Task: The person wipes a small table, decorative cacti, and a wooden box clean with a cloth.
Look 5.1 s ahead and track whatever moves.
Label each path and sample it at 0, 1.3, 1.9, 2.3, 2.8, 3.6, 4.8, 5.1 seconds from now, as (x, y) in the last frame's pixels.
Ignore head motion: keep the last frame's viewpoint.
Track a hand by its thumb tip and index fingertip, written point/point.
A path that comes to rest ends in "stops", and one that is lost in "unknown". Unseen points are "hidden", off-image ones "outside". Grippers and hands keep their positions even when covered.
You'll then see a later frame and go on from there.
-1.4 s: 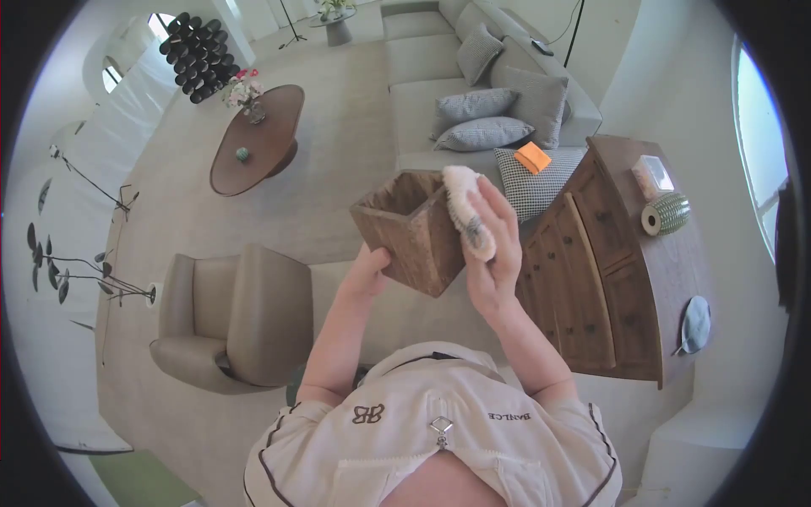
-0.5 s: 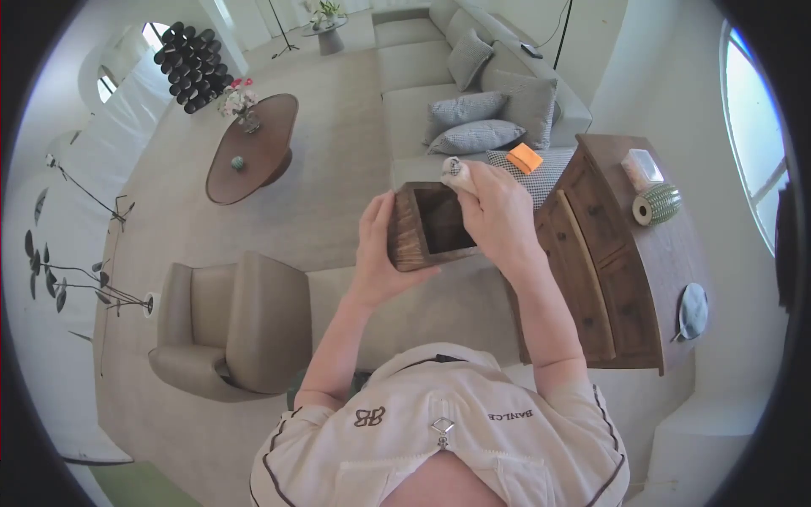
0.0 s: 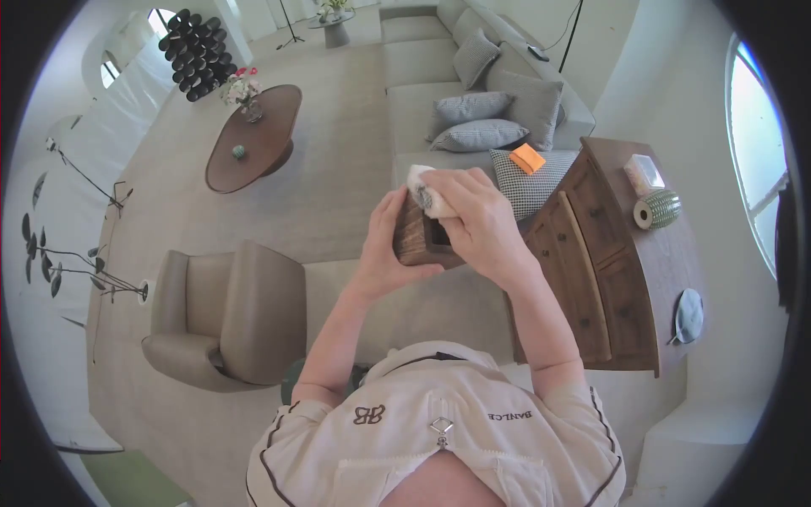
open wooden box: (423, 236) (397, 204) (399, 168) (402, 173) (407, 173) (502, 209) (701, 268) (698, 270)
folded white cloth: (428, 191) (506, 203) (452, 225) (450, 235) (482, 226) (562, 279) (698, 339) (703, 340)
left hand: (442, 269)/(402, 189) (359, 223)/(385, 184) (355, 195)/(411, 169) (343, 195)/(414, 175) (362, 207)/(411, 161) (504, 254)/(475, 167) (702, 286)/(695, 232) (701, 286)/(693, 236)
right hand: (453, 203)/(429, 183) (519, 211)/(513, 183) (466, 259)/(450, 233) (444, 265)/(448, 271) (488, 241)/(481, 235) (571, 287)/(575, 272) (704, 341)/(704, 343) (710, 344)/(709, 335)

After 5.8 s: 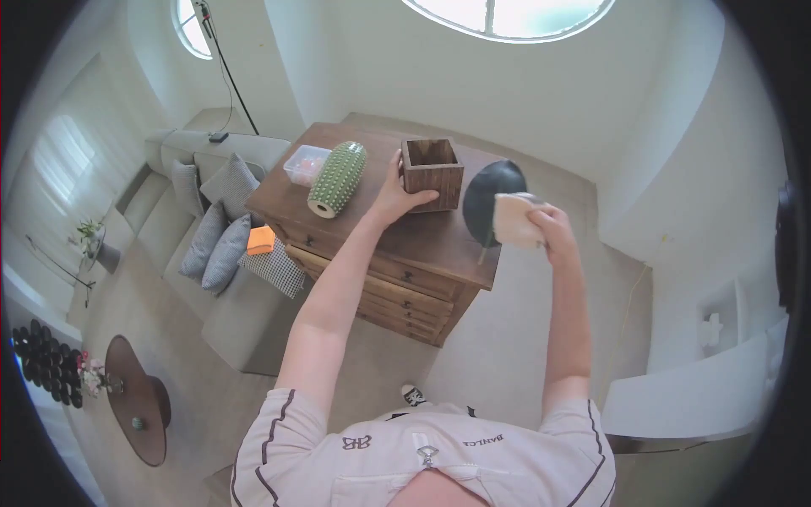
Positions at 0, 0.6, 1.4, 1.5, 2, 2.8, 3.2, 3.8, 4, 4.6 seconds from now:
folded white cloth: (518, 219) (405, 300) (202, 358) (201, 372) (215, 410) (211, 338) (211, 396) (303, 346) (336, 346) (515, 240)
dark green artificial leaf: (492, 200) (363, 271) (232, 364) (228, 361) (215, 354) (251, 366) (224, 345) (257, 293) (327, 260) (524, 172)
left hand: (437, 191)/(399, 152) (331, 295)/(355, 271) (216, 379)/(229, 355) (202, 380)/(221, 354) (182, 388)/(230, 375) (242, 400)/(244, 378) (221, 389)/(226, 370) (240, 327)/(241, 303) (302, 299)/(308, 277) (350, 192)/(320, 168)
right hand: (530, 217)/(537, 224) (415, 289)/(407, 280) (211, 360)/(197, 353) (208, 373)/(199, 367) (230, 414)/(223, 420) (231, 341)/(204, 332) (235, 398)/(209, 403) (305, 337)/(299, 327) (343, 338)/(343, 335) (525, 228)/(520, 228)

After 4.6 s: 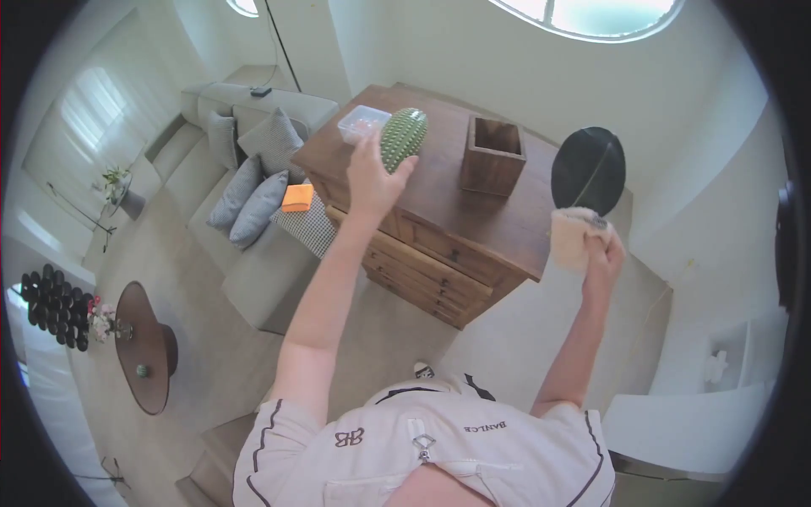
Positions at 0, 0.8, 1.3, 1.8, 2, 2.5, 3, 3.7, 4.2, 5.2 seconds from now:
folded white cloth: (575, 238) (571, 209) (488, 223) (277, 291) (240, 322) (198, 347) (204, 373) (238, 413) (200, 357) (224, 400)
dark green artificial leaf: (588, 172) (550, 175) stops
green ceramic cactus: (400, 141) (405, 139) (400, 182) (290, 286) (261, 317) (242, 350) (227, 346) (218, 340) (238, 349) (233, 347)
left hand: (418, 159)/(387, 130) (416, 165)/(380, 129) (393, 217)/(379, 191) (272, 345)/(270, 286) (239, 367)/(240, 324) (220, 411)/(211, 359) (207, 410)/(196, 355) (197, 393)/(203, 357) (206, 400)/(212, 354) (204, 402)/(212, 357)
right hand: (588, 229)/(581, 227) (576, 198)/(565, 187) (496, 218)/(491, 208) (276, 307)/(269, 270) (250, 332)/(230, 310) (213, 337)/(174, 331) (219, 363)/(181, 362) (257, 400)/(219, 403) (217, 348)/(178, 348) (231, 408)/(205, 393)

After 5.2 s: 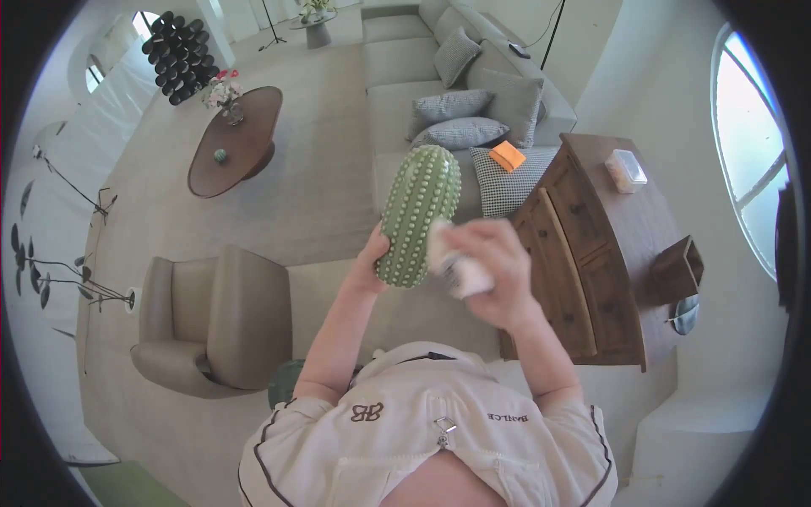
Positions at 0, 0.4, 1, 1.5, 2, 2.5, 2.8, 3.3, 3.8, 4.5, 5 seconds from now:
folded white cloth: (456, 261) (451, 249) (467, 263) (492, 254) (461, 252) (440, 292) (484, 212) (428, 282) (490, 208) (443, 277) (429, 290)
green ceramic cactus: (418, 215) (421, 215) (436, 202) (434, 224) (431, 221) (421, 212) (429, 229) (416, 210) (429, 230) (429, 203) (432, 211)
left hand: (385, 239)/(419, 208) (387, 235)/(424, 209) (398, 219)/(439, 205) (420, 257)/(429, 204) (420, 252)/(426, 201) (407, 236)/(427, 210) (411, 251)/(440, 220) (393, 228)/(424, 214) (402, 242)/(437, 219) (392, 215)/(435, 208) (417, 245)/(427, 212)
right hand: (451, 274)/(440, 237) (472, 251)/(447, 222) (467, 267)/(459, 236) (488, 259)/(484, 222) (471, 249)/(459, 225) (445, 291)/(431, 268) (501, 226)/(477, 185) (451, 283)/(425, 257) (499, 221)/(480, 185) (436, 280)/(438, 250) (430, 291)/(427, 264)

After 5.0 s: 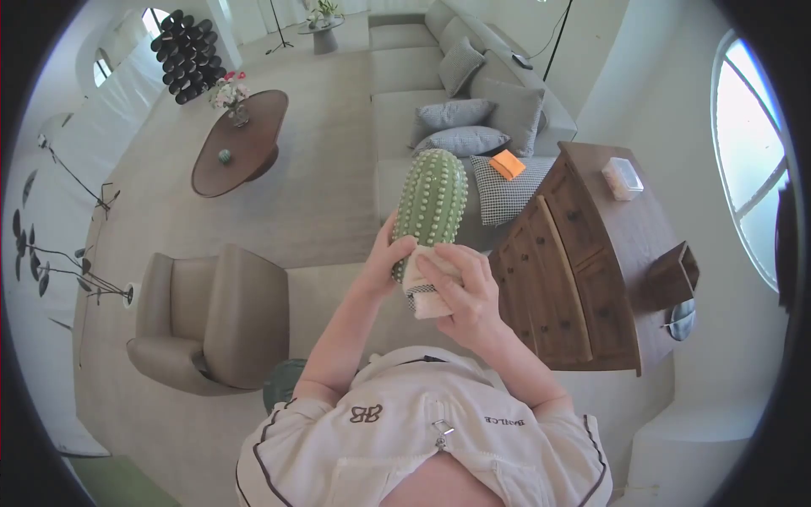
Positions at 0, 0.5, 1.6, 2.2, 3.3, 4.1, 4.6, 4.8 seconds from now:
folded white cloth: (426, 284) (468, 234) (445, 245) (457, 254) (422, 290) (434, 264) (466, 238) (457, 236)
green ceramic cactus: (431, 210) (428, 233) (411, 226) (409, 222) (421, 217) (408, 233) (414, 238) (415, 235)
left hand: (415, 241)/(426, 212) (414, 257)/(432, 217) (383, 238)/(420, 217) (370, 230)/(415, 218) (400, 246)/(428, 226) (385, 247)/(415, 216) (387, 246)/(420, 217) (388, 241)/(421, 217)
right hand: (427, 285)/(425, 258) (487, 240)/(463, 204) (467, 249)/(440, 217) (446, 271)/(444, 234) (419, 293)/(418, 264) (447, 265)/(429, 239) (472, 247)/(453, 213) (475, 244)/(449, 211)

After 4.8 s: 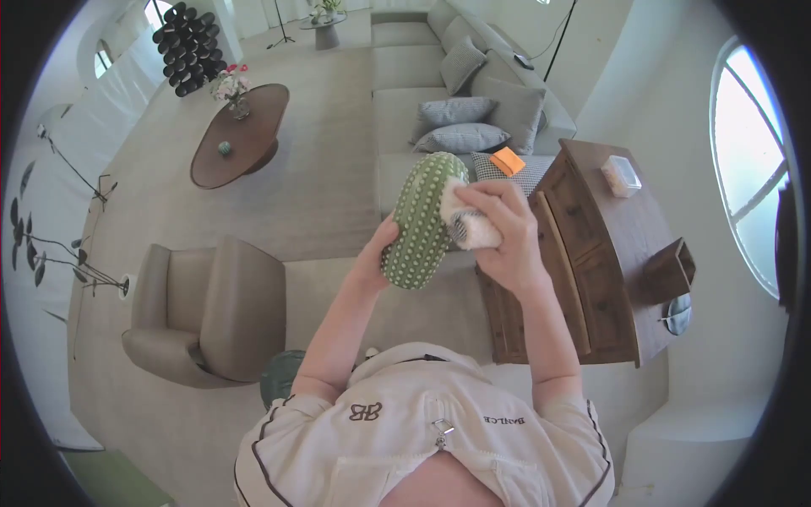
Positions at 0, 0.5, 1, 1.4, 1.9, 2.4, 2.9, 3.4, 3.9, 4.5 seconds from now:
folded white cloth: (468, 218) (427, 269) (478, 198) (426, 260) (474, 194) (429, 250) (424, 254) (469, 193) (420, 267) (439, 234)
green ceramic cactus: (424, 219) (420, 211) (420, 223) (405, 208) (421, 219) (419, 197) (424, 196) (426, 213) (413, 201) (413, 209)
left hand: (399, 223)/(430, 202) (383, 217)/(434, 215) (390, 231)/(434, 215) (375, 213)/(412, 207) (385, 216)/(427, 209) (382, 200)/(416, 203) (407, 214)/(426, 205) (409, 221)/(433, 205) (390, 211)/(419, 207) (380, 214)/(420, 204)
right hand: (484, 226)/(461, 193) (435, 271)/(425, 246) (492, 211)/(471, 177) (433, 258)/(422, 234) (475, 207)/(463, 177) (426, 248)/(427, 225) (422, 257)/(419, 231) (481, 201)/(464, 169) (435, 266)/(418, 243) (456, 234)/(436, 205)

